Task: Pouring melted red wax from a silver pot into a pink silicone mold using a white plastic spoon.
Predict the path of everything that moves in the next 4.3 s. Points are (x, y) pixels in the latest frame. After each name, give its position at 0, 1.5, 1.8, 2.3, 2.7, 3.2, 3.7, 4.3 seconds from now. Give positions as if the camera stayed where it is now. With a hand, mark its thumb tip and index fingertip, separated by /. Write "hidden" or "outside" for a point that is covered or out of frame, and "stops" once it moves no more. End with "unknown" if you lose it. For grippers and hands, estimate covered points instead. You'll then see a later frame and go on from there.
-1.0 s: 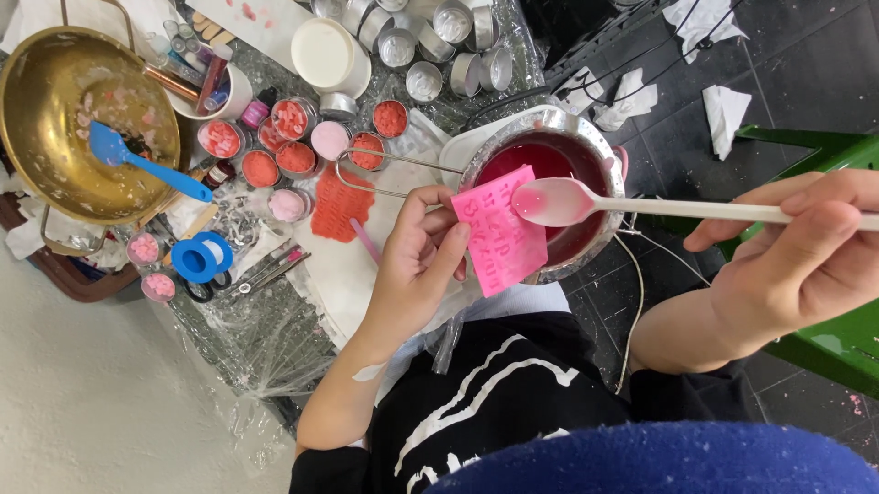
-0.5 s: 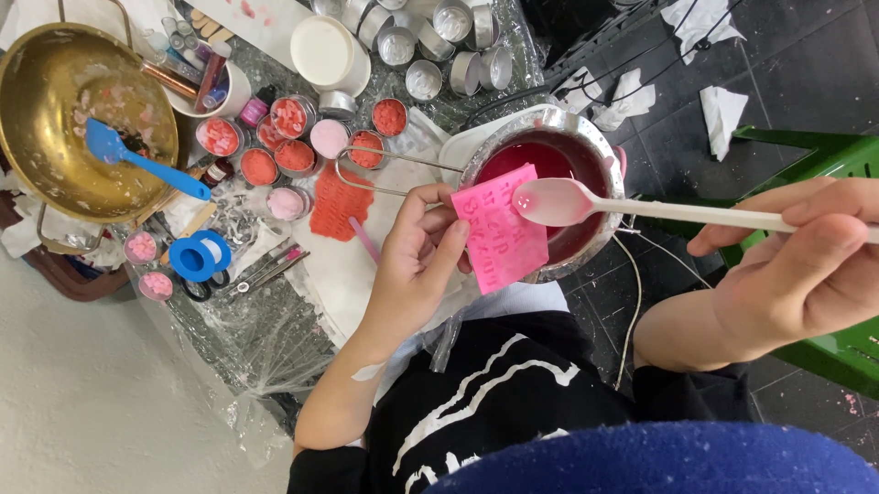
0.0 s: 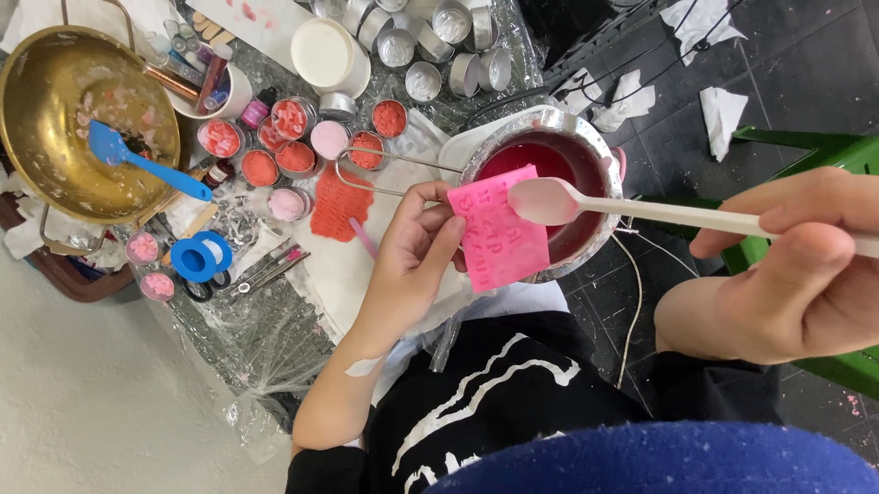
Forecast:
pink silicone mold: (500, 229) (489, 214) (496, 220) stops
white plastic spoon: (670, 213) (709, 134) (696, 126) (686, 132) (682, 138) (683, 140) (684, 146) (681, 160)
left hand: (460, 222)/(461, 195) (462, 191)/(470, 159) (473, 190)/(486, 160) stops
right hand: (846, 233)/(777, 208) (861, 73)/(801, 111) (844, 68)/(784, 94) (834, 77)/(782, 96) (844, 91)/(790, 103) (859, 93)/(799, 102) outside/(812, 112) outside/(807, 139)

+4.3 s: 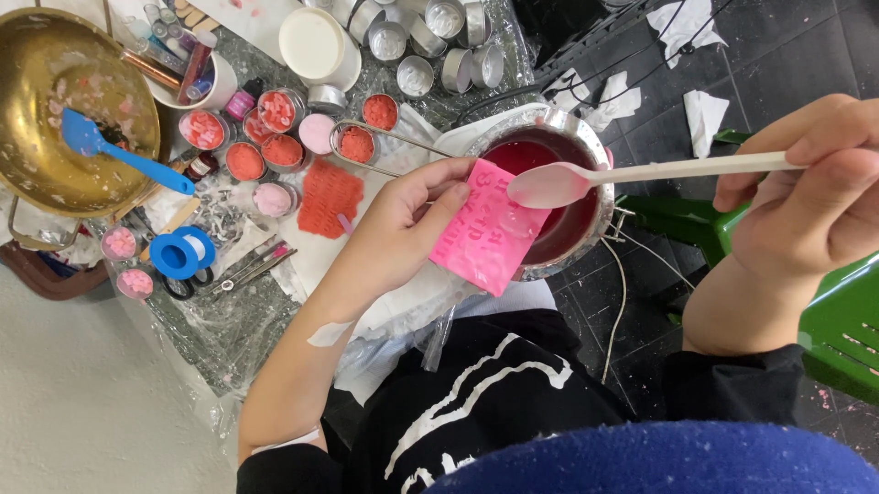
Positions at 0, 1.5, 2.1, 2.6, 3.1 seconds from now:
white plastic spoon: (673, 169) (692, 181) (672, 163) (704, 173) (688, 171)
right hand: (872, 167)/(792, 151) outside/(825, 182) (717, 132)/(696, 152) outside/(814, 160) outside/(809, 151)

